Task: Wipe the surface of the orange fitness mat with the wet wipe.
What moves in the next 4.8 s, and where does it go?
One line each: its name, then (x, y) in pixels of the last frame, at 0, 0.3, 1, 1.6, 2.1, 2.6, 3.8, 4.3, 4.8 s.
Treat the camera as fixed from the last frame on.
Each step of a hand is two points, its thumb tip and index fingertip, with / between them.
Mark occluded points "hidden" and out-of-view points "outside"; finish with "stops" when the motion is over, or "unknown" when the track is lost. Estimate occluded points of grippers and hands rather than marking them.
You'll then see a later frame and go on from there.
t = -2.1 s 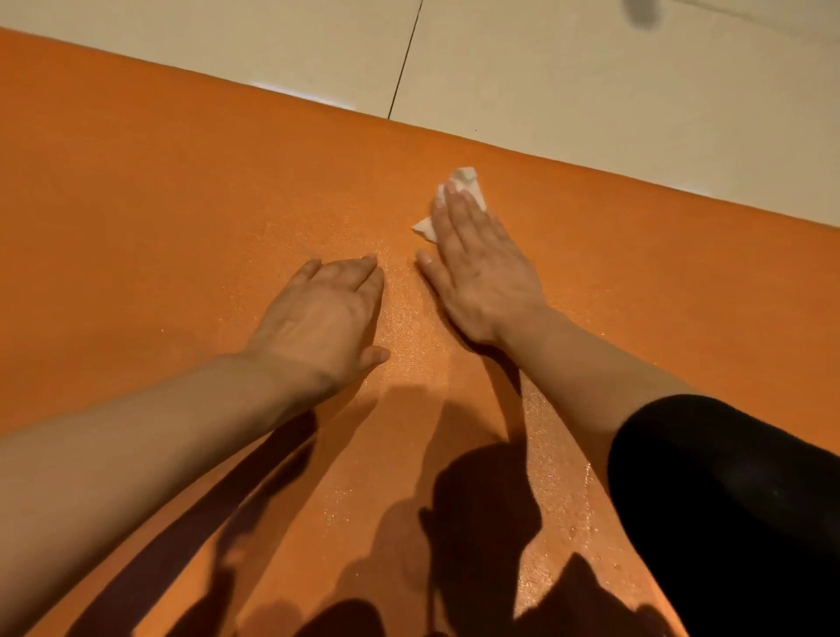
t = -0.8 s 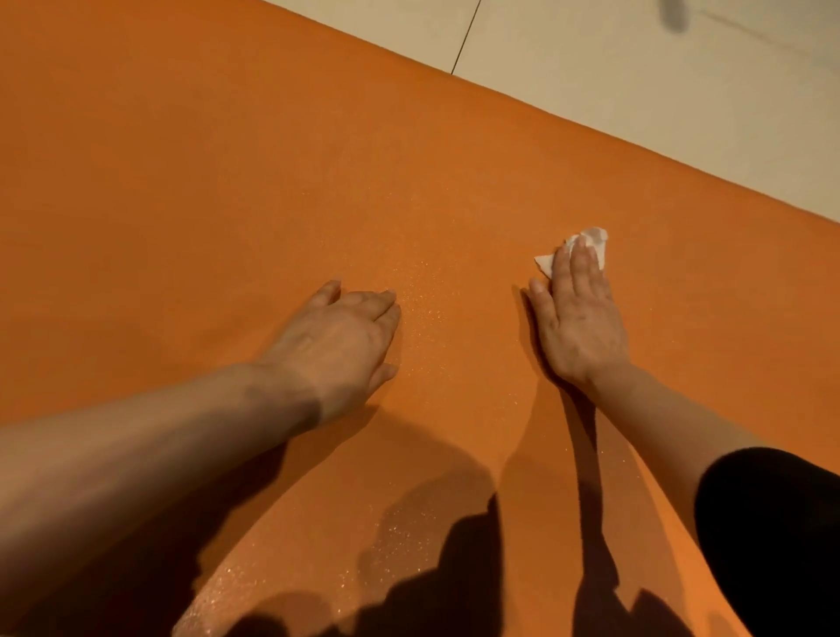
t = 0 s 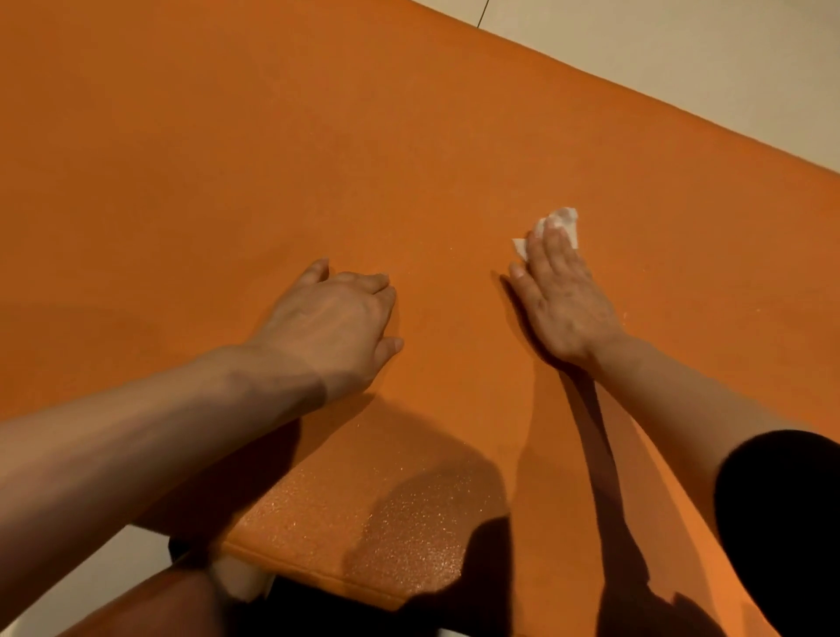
white wet wipe: (559, 225) (419, 243) (488, 320) (506, 390) (512, 524) outside (607, 543) (571, 474) (506, 422)
left hand: (404, 331)/(396, 276) (403, 348)/(391, 307) (379, 415)/(379, 369) (366, 508)/(398, 420) (274, 632)/(324, 515) outside/(312, 532) (402, 602)/(427, 496) (404, 531)/(417, 445) (424, 491)/(415, 415)
right hand: (512, 268)/(533, 225) (390, 293)/(396, 247) (454, 370)/(463, 319) (434, 426)/(460, 378) (412, 570)/(471, 488) outside/(555, 600) (534, 580)/(567, 506) (507, 512)/(524, 445) (467, 473)/(468, 411)

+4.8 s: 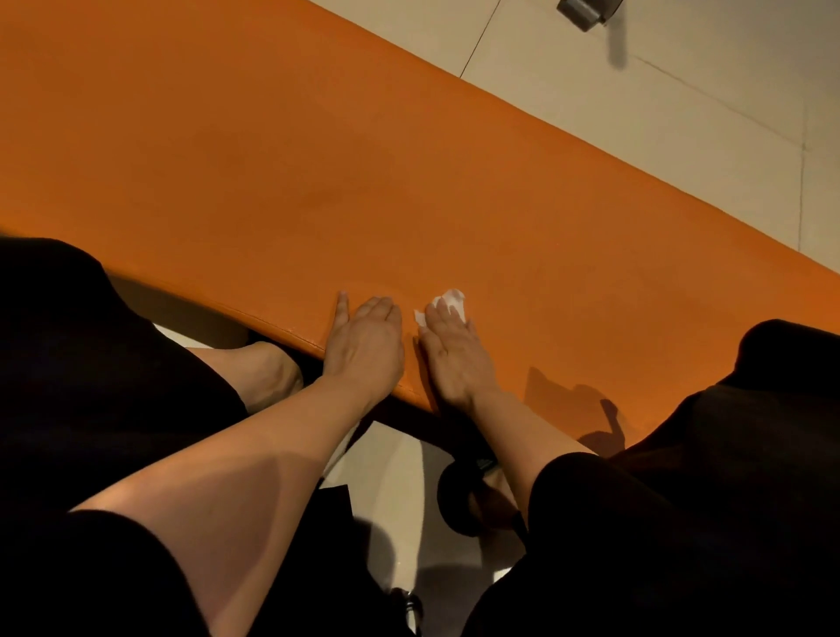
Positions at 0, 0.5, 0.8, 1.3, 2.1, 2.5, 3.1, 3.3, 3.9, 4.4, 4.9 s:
white wet wipe: (450, 303) (429, 288) (468, 285) (454, 263) (461, 227) (474, 197) (506, 158) (535, 160) (518, 113) (564, 125) (569, 138)
left hand: (399, 329)/(397, 294) (409, 314)/(409, 282) (422, 301)/(417, 284) (418, 299)/(428, 274) (433, 247)/(446, 213) (441, 222)/(459, 185) (469, 191)/(484, 157) (479, 181)/(492, 147) (486, 166)/(496, 129) (506, 175)/(518, 139) (494, 184)/(512, 147)
right hand: (424, 325)/(429, 303) (414, 317)/(407, 293) (441, 305)/(448, 285) (427, 292)/(437, 266) (439, 259)/(446, 233) (449, 220)/(459, 203) (486, 180)/(497, 161) (501, 174)/(518, 163) (495, 138)/(506, 118) (535, 138)/(551, 124) (536, 151)/(557, 139)

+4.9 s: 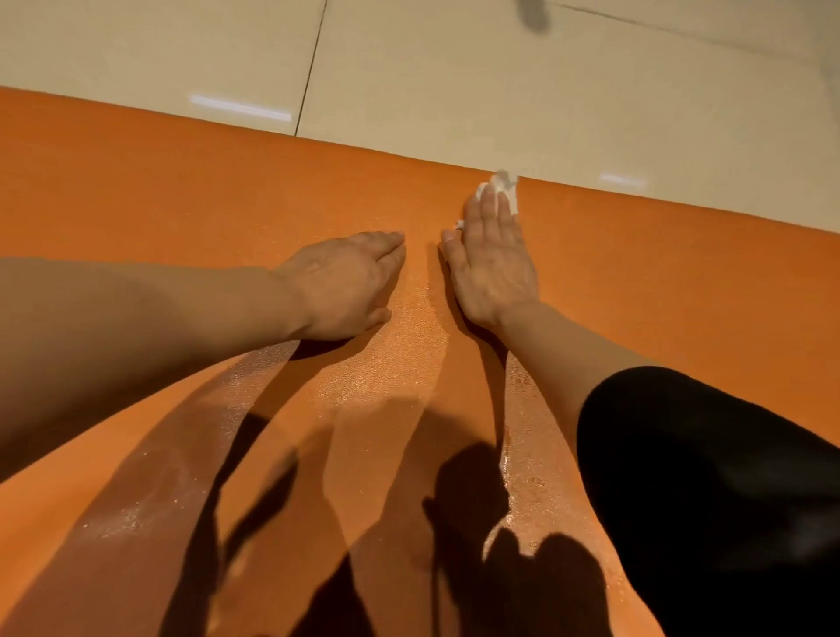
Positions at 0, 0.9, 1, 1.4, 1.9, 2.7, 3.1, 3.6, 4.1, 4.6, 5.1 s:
white wet wipe: (500, 192) (455, 246) (509, 258) (446, 271) (452, 313) (397, 378) (538, 425) (519, 444) (520, 502) (427, 583) outside
left hand: (397, 309)/(410, 233) (381, 355)/(398, 287) (381, 366)/(398, 297) (366, 403)/(388, 337) (337, 465)/(365, 386) (333, 534)/(365, 454) (317, 573)/(341, 481) (306, 613)/(329, 522) outside/(291, 577) outside outside
right hand: (451, 231)/(480, 192) (461, 304)/(442, 250) (510, 311)/(500, 252) (464, 329)/(440, 276) (479, 379)/(450, 318) (392, 433)/(390, 367) (489, 461)/(521, 413) (453, 484)/(493, 432) (447, 548)/(491, 484) outside/(408, 563) outside

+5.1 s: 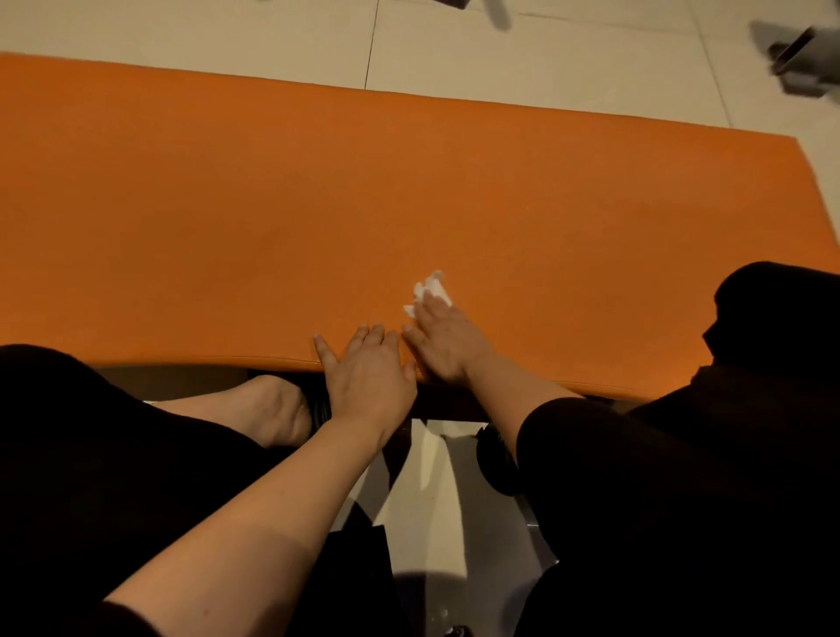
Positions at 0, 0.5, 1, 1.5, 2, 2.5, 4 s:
white wet wipe: (430, 290) (408, 322) (425, 339) (493, 344) (471, 336) (472, 313) (452, 275)
left hand: (409, 353)/(394, 323) (379, 397)/(370, 348) (360, 407)/(356, 350) (435, 408)/(444, 354) (446, 387)/(450, 347) (435, 352)/(434, 323) (440, 293)/(429, 268)
right hand: (405, 325)/(419, 299) (381, 361)/(393, 328) (398, 395)/(409, 341) (476, 395)/(481, 350) (469, 375)/(456, 343) (469, 350)/(460, 323) (490, 317)/(453, 297)

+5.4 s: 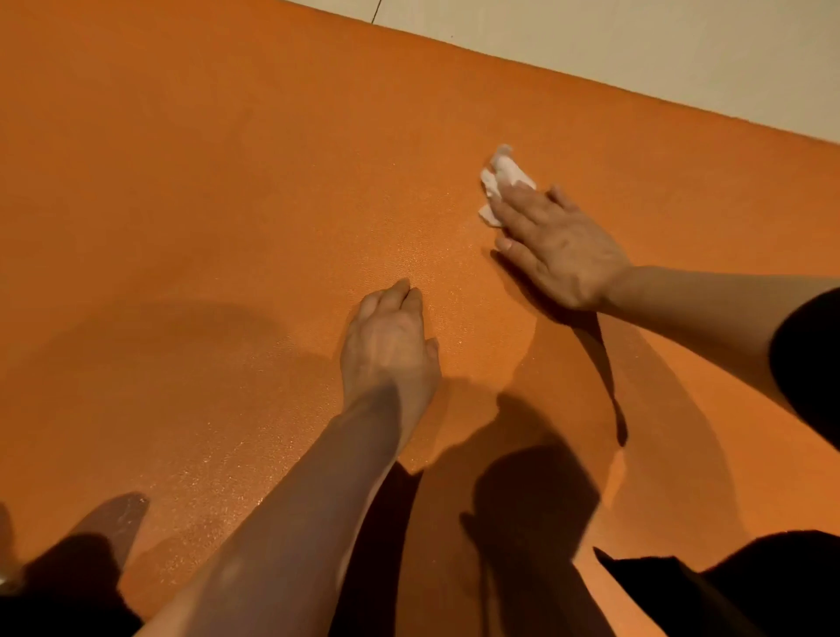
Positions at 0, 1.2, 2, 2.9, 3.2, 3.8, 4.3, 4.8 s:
white wet wipe: (505, 179) (508, 71) (574, 64) (569, 107) (515, 145) (509, 197) (539, 206) (508, 178)
left hand: (428, 324)/(411, 269) (459, 212)/(435, 153) (515, 200)/(491, 143) (486, 224)/(452, 172) (483, 249)/(449, 190) (458, 287)/(416, 230) (445, 309)/(398, 249) (433, 325)/(381, 264)
right hand: (500, 244)/(493, 194) (493, 127)/(494, 93) (547, 120)/(563, 80) (553, 179)/(549, 136) (501, 213)/(501, 166) (505, 277)/(497, 222) (521, 288)/(521, 229) (487, 246)/(494, 195)

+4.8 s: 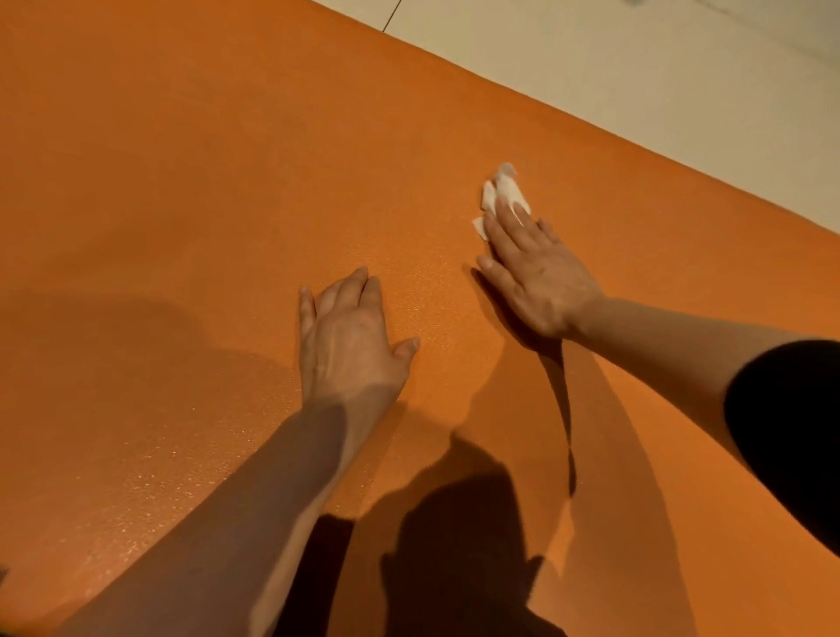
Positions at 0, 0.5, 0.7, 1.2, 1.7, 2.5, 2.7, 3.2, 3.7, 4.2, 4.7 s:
white wet wipe: (504, 194) (451, 215) (416, 301) (397, 342) (347, 379) (381, 470) (230, 502) outside outside outside (326, 612)
left hand: (417, 329)/(371, 262) (398, 345)/(353, 282) (388, 359)/(347, 296) (362, 395)/(319, 330) (320, 479)/(276, 406) (231, 605)/(214, 556) (162, 628)/(182, 556) outside/(145, 618) outside outside outside/(305, 578)
right hand: (479, 257)/(487, 210) (438, 283)/(441, 234) (423, 393)/(413, 324) (408, 446)/(391, 364) (347, 483)/(341, 388) (311, 529)/(358, 455) (163, 598)/(208, 495) outside outside outside outside/(315, 595)

